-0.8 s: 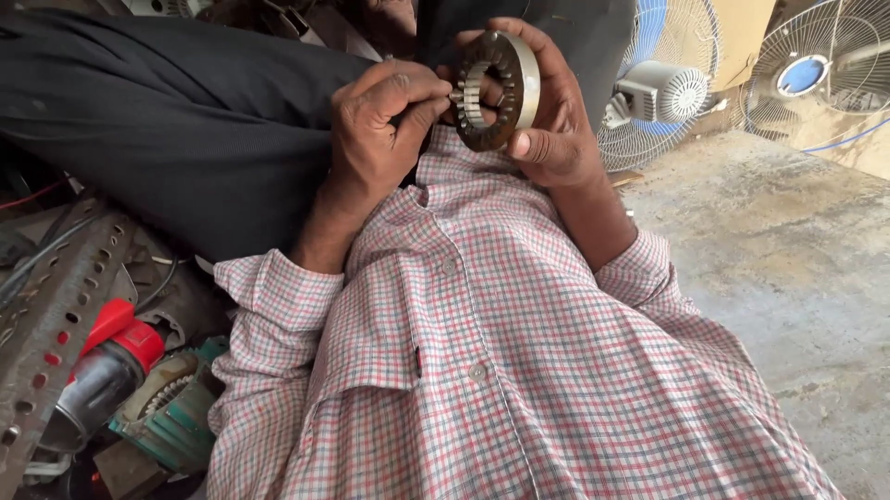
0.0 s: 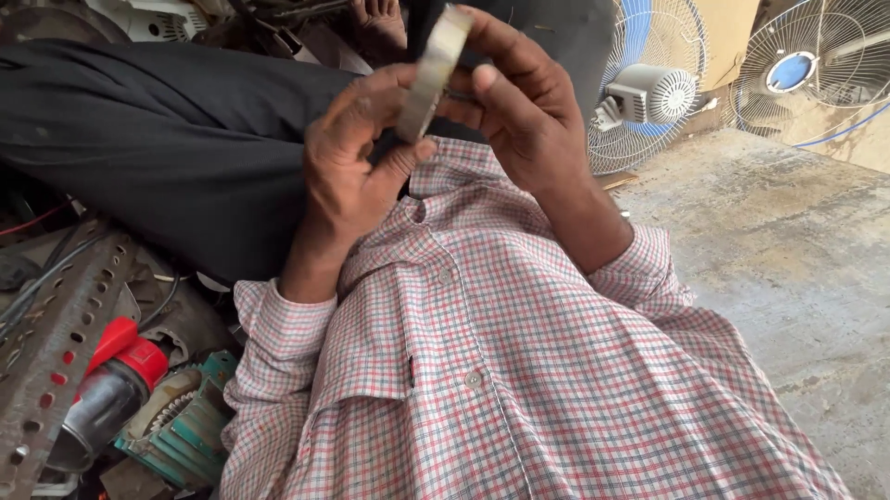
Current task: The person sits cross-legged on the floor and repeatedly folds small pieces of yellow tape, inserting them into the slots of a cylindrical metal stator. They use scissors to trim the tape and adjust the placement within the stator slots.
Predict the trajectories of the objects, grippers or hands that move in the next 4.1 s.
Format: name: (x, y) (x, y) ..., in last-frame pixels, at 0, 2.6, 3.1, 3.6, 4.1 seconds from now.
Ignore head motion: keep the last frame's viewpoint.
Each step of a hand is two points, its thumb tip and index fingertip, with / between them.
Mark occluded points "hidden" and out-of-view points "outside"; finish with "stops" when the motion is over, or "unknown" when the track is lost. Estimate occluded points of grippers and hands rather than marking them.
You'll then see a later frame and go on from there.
slotted metal stator ring: (435, 74) (525, 96) stops
right hand: (489, 85)/(469, 20) (491, 74)/(488, 35) (436, 106)/(434, 93) (440, 135)/(431, 124) (450, 146)/(449, 132)

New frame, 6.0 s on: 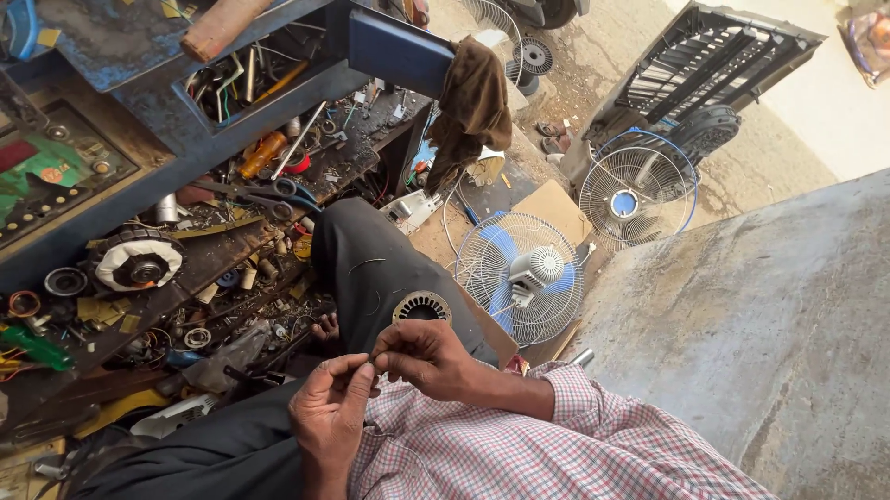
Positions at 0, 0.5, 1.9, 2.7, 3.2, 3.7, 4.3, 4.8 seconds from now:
small yellow tape piece: (373, 361) hidden (379, 360) (374, 361) (387, 371) hidden hidden hidden
left hand: (370, 366)/(366, 355) (374, 369)/(370, 365) (381, 365)/(369, 365) (370, 367)/(368, 369) (372, 377)/(381, 381) outside outside outside
right hand: (381, 362)/(378, 357) (384, 362)/(377, 360) (395, 357)/(393, 354) (383, 361)/(383, 357) (397, 365)/(396, 363) outside/(488, 496) outside (472, 445)/(456, 432)

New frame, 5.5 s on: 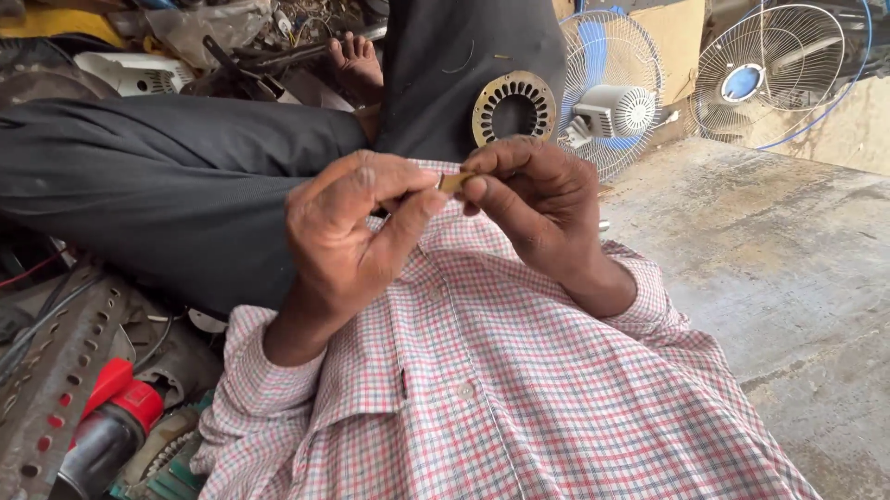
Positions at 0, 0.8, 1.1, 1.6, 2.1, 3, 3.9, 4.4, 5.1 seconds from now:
slotted metal stator ring: (515, 112) (515, 112) (515, 112) (515, 112) (502, 129) (510, 124) (503, 113) (503, 114) (492, 153)
small yellow tape piece: (453, 182) (461, 185) (472, 187) (448, 164) (426, 143) hidden (462, 117) (454, 117) (460, 152)
left hand: (437, 188)/(423, 171) (445, 191)/(446, 183) (457, 200)/(455, 195) (460, 196)/(463, 173) (421, 145)/(420, 132) (456, 131)/(453, 115) (461, 130)/(463, 102) (459, 140)/(450, 127) (453, 160)/(447, 149)
right hand: (481, 188)/(474, 169) (477, 181)/(477, 175) (479, 192)/(480, 185) (471, 207)/(472, 193) (456, 174)/(501, 86) (560, 145)/(510, 57) (536, 140)/(510, 53) (546, 138)/(508, 58) (465, 168)/(483, 124)

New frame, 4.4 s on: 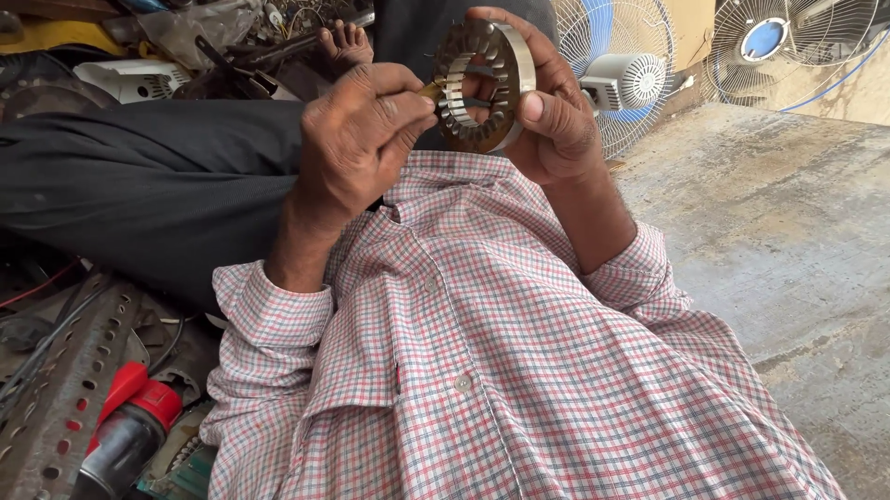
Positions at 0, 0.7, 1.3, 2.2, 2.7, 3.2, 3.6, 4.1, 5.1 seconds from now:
slotted metal stator ring: (484, 85) (475, 128) hidden hidden hidden hidden (474, 124) (489, 113) (470, 109)
small yellow tape piece: (431, 92) (433, 128) (420, 129) (426, 125) (416, 124) (432, 141) (405, 106) (429, 117) hidden
left hand: (439, 117)/(427, 102) (427, 137)/(419, 126) (412, 140)/(406, 127) (433, 137)/(421, 128) (411, 143)/(403, 136) (434, 155)/(424, 116) (412, 123)/(397, 92) (430, 125)/(419, 105) (447, 115)/(439, 107)
right hand: (531, 107)/(486, 22) (448, 146)/(461, 97) (435, 132)/(434, 125) (453, 120)/(454, 114) (421, 142)/(430, 129) (430, 146)/(438, 135) (447, 182)/(466, 85) (529, 124)/(467, 56) (507, 121)/(461, 65)

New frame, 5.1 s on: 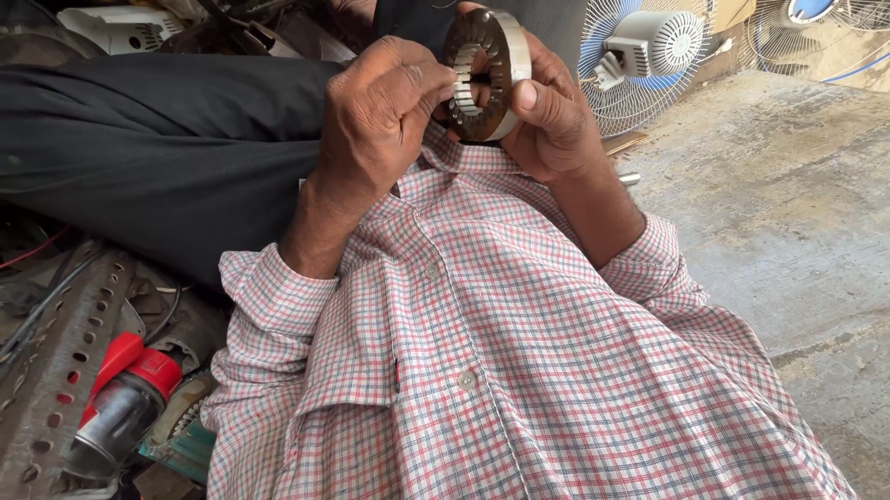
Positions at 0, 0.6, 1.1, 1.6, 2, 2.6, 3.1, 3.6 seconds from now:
slotted metal stator ring: (485, 75) (480, 81) (475, 82) (478, 84) (465, 95) (487, 93) (470, 87) (498, 82)
left hand: (459, 82)/(451, 72) (431, 86)/(441, 70) (443, 96)/(444, 78) (435, 90)/(431, 79) (438, 83)/(431, 81) (445, 84)/(437, 83) (440, 75)/(431, 80) (443, 100)/(438, 88)
right hand: (526, 91)/(477, 23) (516, 100)/(466, 20) (510, 104)/(465, 22) (510, 108)/(463, 21) (502, 84)/(465, 26) (479, 85)/(466, 45) (466, 83)/(460, 31) (484, 75)/(471, 19)

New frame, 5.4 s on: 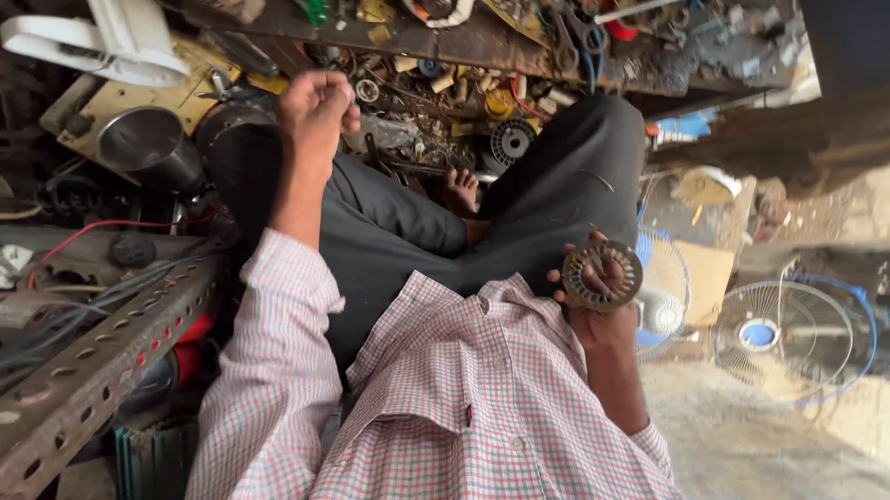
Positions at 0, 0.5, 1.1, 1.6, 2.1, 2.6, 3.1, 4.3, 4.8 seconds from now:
slotted metal stator ring: (601, 275) (598, 284) (604, 291) (611, 298) (578, 213) (533, 137) (528, 139) (517, 145) (518, 145)
scissors with pale purple handles: (560, 39) (560, 39) (579, 22) (408, 210) (397, 232) (406, 112) (419, 123) (419, 127) (382, 113)
left hand: (352, 71)/(349, 66) (530, 84)/(526, 85) outside (454, 204)/(454, 198) (466, 225)/(459, 215) (477, 111)/(473, 110) (480, 115)/(482, 106) (475, 133)/(476, 130) (445, 117)/(443, 113)
right hand: (592, 268)/(596, 234) (585, 275)/(593, 241) (599, 281)/(605, 246) (606, 291)/(617, 235) (572, 201)/(582, 151) (523, 124)/(527, 94) (518, 126)/(524, 106) (514, 135)/(522, 112) (513, 133)/(524, 112)

